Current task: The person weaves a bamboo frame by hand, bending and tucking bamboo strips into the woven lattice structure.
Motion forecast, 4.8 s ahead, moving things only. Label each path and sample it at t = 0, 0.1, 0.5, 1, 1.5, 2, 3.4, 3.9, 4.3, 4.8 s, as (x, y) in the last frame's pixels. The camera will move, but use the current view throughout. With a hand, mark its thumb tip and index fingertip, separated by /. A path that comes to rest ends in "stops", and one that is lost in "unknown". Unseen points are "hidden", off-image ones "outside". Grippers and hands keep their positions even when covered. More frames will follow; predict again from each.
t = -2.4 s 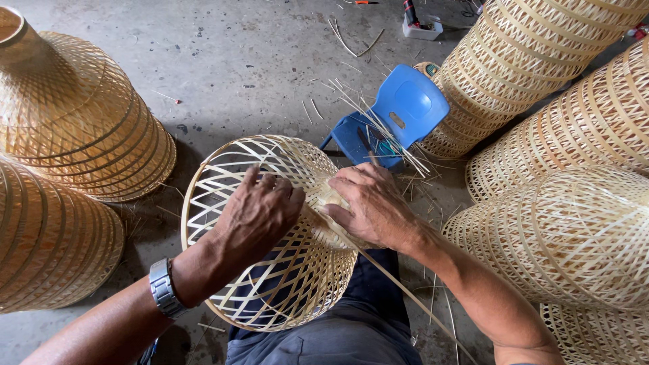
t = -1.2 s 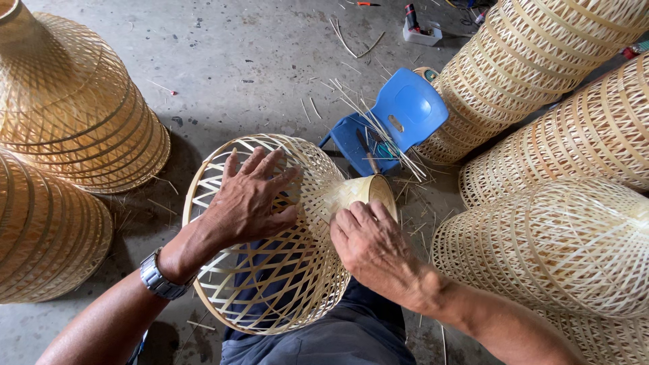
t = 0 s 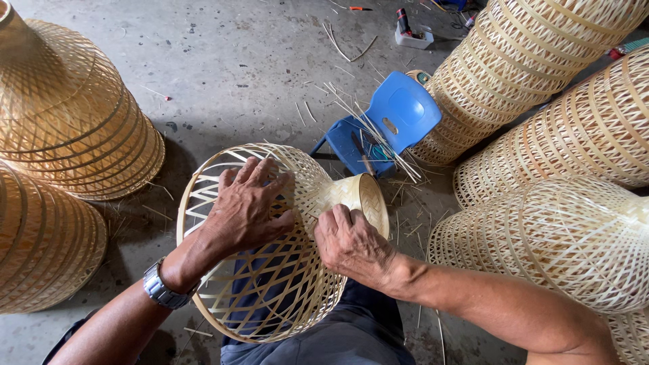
open-weave bamboo lampshade frame: (281, 238) (281, 238) (279, 237) (278, 237) (278, 238) (275, 241) (270, 241) (271, 241) (279, 236) (295, 195)
long thin bamboo strip: hidden (469, 333) (485, 332) (484, 326) (488, 323) hidden (477, 320) hidden hidden hidden
left hand: (290, 218)/(287, 175) (291, 217)/(288, 174) (295, 215)/(288, 175) (288, 215)/(279, 204) (285, 212)/(282, 201) (284, 211)/(280, 199) (267, 196)/(251, 165) (238, 174)/(212, 143) (164, 172)/(198, 180) (206, 182)/(216, 153)
right hand: (336, 227)/(340, 218) (337, 228)/(342, 220) (339, 234)/(345, 231) (329, 236)/(335, 231) (326, 237)/(335, 235) (322, 232)/(331, 232) (322, 220)/(326, 209) (325, 217)/(331, 212) (342, 220)/(344, 210) (374, 222)/(366, 210)

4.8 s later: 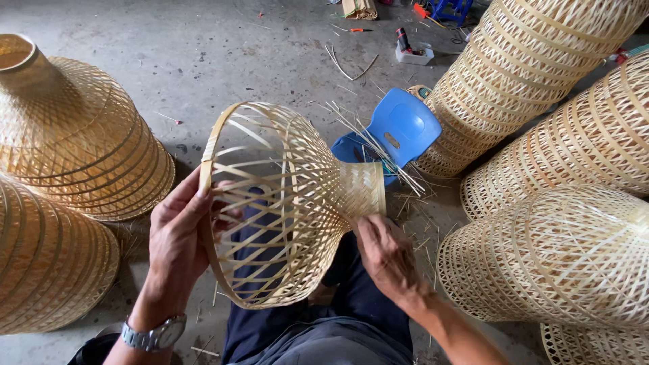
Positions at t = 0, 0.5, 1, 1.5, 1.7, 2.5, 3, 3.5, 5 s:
open-weave bamboo lampshade frame: (290, 203) (285, 205) (288, 210) (289, 207) (290, 207) (290, 210) (287, 211) (283, 212) (280, 215)
long thin bamboo strip: hidden (418, 309) (336, 250) (414, 311) (413, 310) (414, 318) (432, 336) (401, 313) (384, 293)
left hand: (205, 190)/(216, 165) (187, 233)/(192, 203) (190, 224)/(186, 197) (192, 198)/(187, 185) (193, 197)/(188, 183) (190, 193)/(189, 181) (184, 191)/(192, 185) (182, 194)/(187, 186) (184, 194)/(186, 186)
right hand: (369, 229)/(361, 218) (351, 249)/(354, 241) (345, 257)/(350, 256) (337, 243)/(343, 245) (332, 240)/(339, 242) (327, 246)/(335, 247) (325, 250)/(324, 236) (319, 245)/(313, 229) (296, 237)/(284, 216)

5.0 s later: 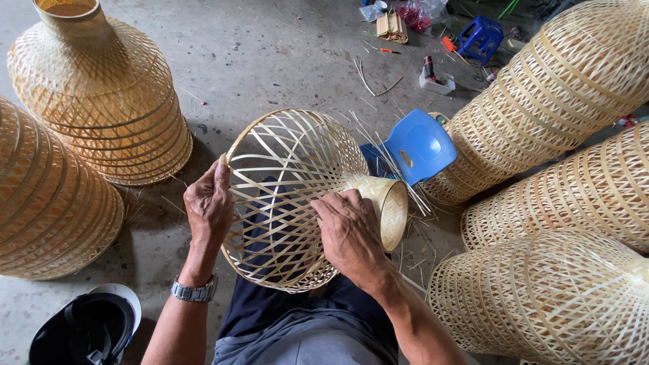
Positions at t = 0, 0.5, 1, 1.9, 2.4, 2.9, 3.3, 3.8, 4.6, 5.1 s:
long thin bamboo strip: (412, 284) (393, 285) (393, 285) (393, 285) (393, 285) (393, 285) (393, 285) (393, 285) (393, 285) (356, 236)
left hand: (224, 163)/(223, 157) (224, 161)/(227, 156) (282, 212)/(279, 187) (288, 218)/(297, 196) (290, 225)/(300, 202) (294, 225)/(291, 205) (297, 227)/(290, 207) (234, 150)/(226, 140) (284, 117)/(273, 138) (280, 118)/(272, 133)
right hand: (321, 224)/(315, 202) (351, 224)/(354, 196) (344, 224)/(352, 202) (342, 232)/(350, 210) (343, 233)/(351, 210) (342, 237)/(351, 214) (343, 235)/(351, 215) (351, 230)/(356, 212) (374, 237)/(383, 214) (368, 256)/(363, 238)

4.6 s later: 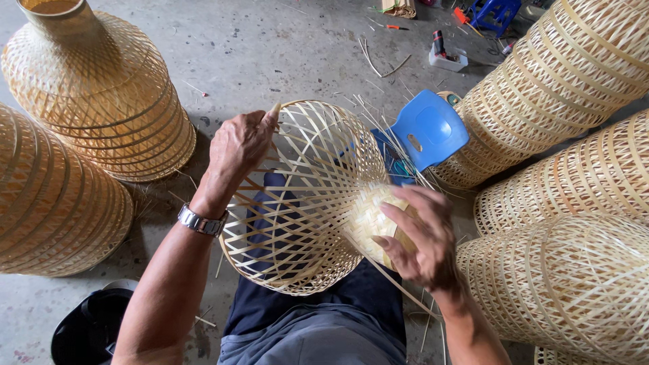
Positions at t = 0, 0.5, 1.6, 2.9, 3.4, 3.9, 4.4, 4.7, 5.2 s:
long thin bamboo strip: (396, 283) (354, 237) (346, 229) (343, 224) (368, 248) (393, 273) (391, 271) (390, 272) (399, 280)
right hand: (375, 235)/(384, 210) (369, 253)/(364, 235) (353, 243)/(356, 232) (349, 239)/(349, 227) (340, 224)/(339, 216) (305, 201)/(311, 192) (311, 196)/(309, 191) (319, 205)/(314, 193) (317, 225)/(311, 203)

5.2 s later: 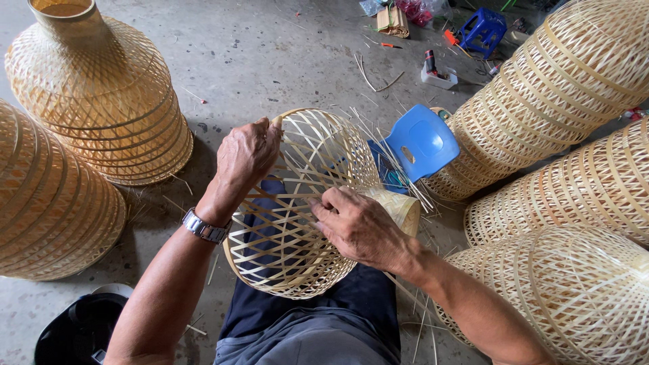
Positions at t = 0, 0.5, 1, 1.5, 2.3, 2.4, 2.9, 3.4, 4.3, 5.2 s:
open-weave bamboo lampshade frame: (313, 204) (311, 205) (310, 207) (319, 210) (323, 211) (321, 211) (319, 217) (314, 216) (311, 218) (299, 218)
long thin bamboo strip: (398, 284) hidden hidden hidden hidden hidden hidden hidden hidden (366, 246)
left hand: (278, 121)/(270, 136) (283, 128)/(262, 146) (268, 131)/(260, 145) (232, 152)/(257, 149) (246, 212)/(297, 191) (246, 214)/(295, 191) (243, 228)/(292, 199) (237, 234)/(291, 214) (242, 233)/(287, 203) (225, 228)/(271, 190)
right hand: (319, 229)/(314, 208) (309, 236)/(314, 199) (329, 235)/(335, 210) (385, 225)/(403, 197) (379, 240)/(394, 213) (358, 246)/(372, 219) (335, 242)/(334, 228) (323, 257)/(325, 227) (361, 251)/(362, 234) (369, 250)/(377, 242)

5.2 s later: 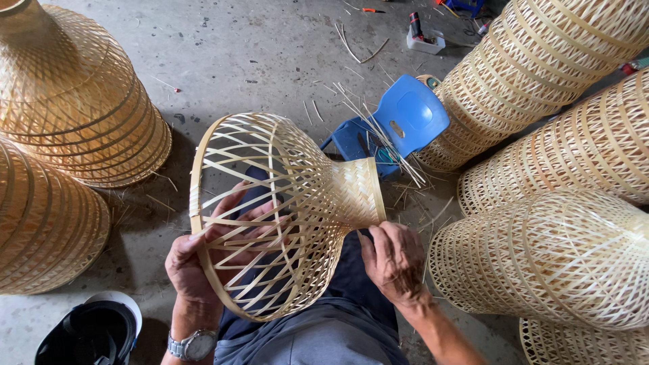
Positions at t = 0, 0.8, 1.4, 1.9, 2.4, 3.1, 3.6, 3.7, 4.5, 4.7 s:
open-weave bamboo lampshade frame: (284, 213) (283, 213) (295, 214) (301, 216) stops
long thin bamboo strip: (359, 232) (375, 248) (364, 260) hidden hidden hidden hidden hidden hidden hidden
left hand: (200, 236)/(250, 187) (199, 247)/(252, 193) (210, 257)/(277, 209) (218, 255)/(286, 212) (224, 261)/(290, 215) (215, 259)/(282, 207) (218, 258)/(284, 209) (220, 259)/(284, 211) (224, 258)/(284, 210) (225, 258)/(284, 210)
right hand: (362, 237)/(369, 229) (384, 256)/(392, 249) (367, 264)/(374, 253) (333, 257)/(310, 237) (318, 251)/(323, 242) (315, 242)/(315, 233) (331, 250)/(305, 243) (333, 251)/(307, 244) (332, 263)/(317, 239) (336, 269)/(315, 239)

